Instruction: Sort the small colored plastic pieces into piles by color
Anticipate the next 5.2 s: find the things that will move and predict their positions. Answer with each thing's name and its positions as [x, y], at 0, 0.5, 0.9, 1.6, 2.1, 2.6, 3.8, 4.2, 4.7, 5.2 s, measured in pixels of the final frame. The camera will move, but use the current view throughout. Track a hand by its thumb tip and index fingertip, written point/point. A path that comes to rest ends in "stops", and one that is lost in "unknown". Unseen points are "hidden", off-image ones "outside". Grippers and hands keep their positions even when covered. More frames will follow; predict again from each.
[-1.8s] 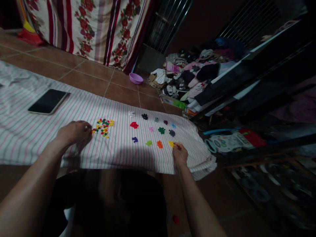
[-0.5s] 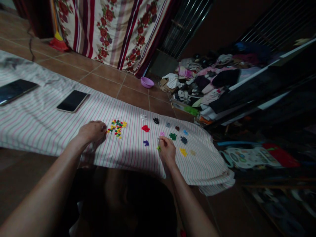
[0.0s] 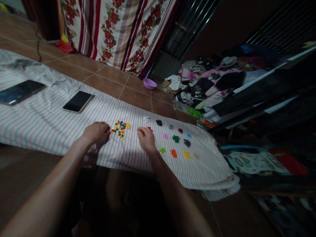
small yellow plastic piece: [129, 126] [129, 126] [129, 126] [145, 133] [174, 145] [187, 153] hidden hidden hidden hidden
right hand: [139, 132]/[136, 130] [128, 129]/[126, 128] [131, 129]/[128, 128] [146, 135]/[144, 134] [176, 146]/[174, 144] [189, 155]/[187, 154] [172, 145]/[169, 143] [154, 139]/[151, 138] [140, 137]/[135, 136] [126, 136]/[121, 135]

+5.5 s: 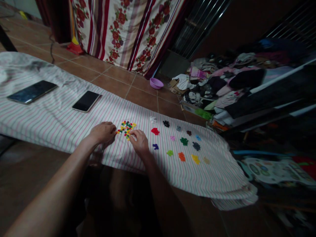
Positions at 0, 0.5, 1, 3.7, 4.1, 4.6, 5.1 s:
small yellow plastic piece: [130, 136] [132, 135] [134, 133] [198, 161] [200, 162] [200, 163] hidden
left hand: [116, 131]/[115, 133] [115, 131]/[114, 132] [118, 136]/[116, 130] [121, 154]/[118, 141] [115, 153]/[116, 135] [113, 157]/[120, 134] [114, 156]/[121, 135]
right hand: [131, 136]/[129, 135] [132, 135]/[132, 136] [135, 135]/[132, 133] [200, 165]/[194, 160] [201, 166]/[195, 160] [203, 166]/[197, 162] unknown

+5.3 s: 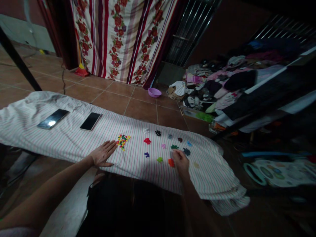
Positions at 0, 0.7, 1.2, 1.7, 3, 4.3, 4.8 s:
small lime green plastic piece: hidden hidden [120, 137] [119, 136] [148, 148] [158, 157] [158, 156]
right hand: [173, 153]/[172, 152] [127, 144]/[124, 143] [122, 138]/[119, 138] [121, 138]/[118, 139] [149, 150]/[146, 149] [158, 159]/[156, 157] [158, 158]/[156, 156]

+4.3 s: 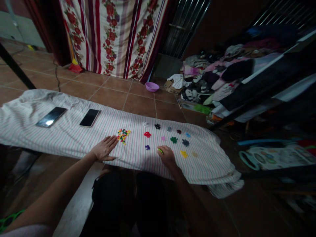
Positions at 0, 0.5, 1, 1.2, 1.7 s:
right hand: [158, 151]/[157, 149] [159, 150]/[157, 148] [161, 149]/[158, 147] [160, 147]/[157, 145] [135, 136]/[132, 136]

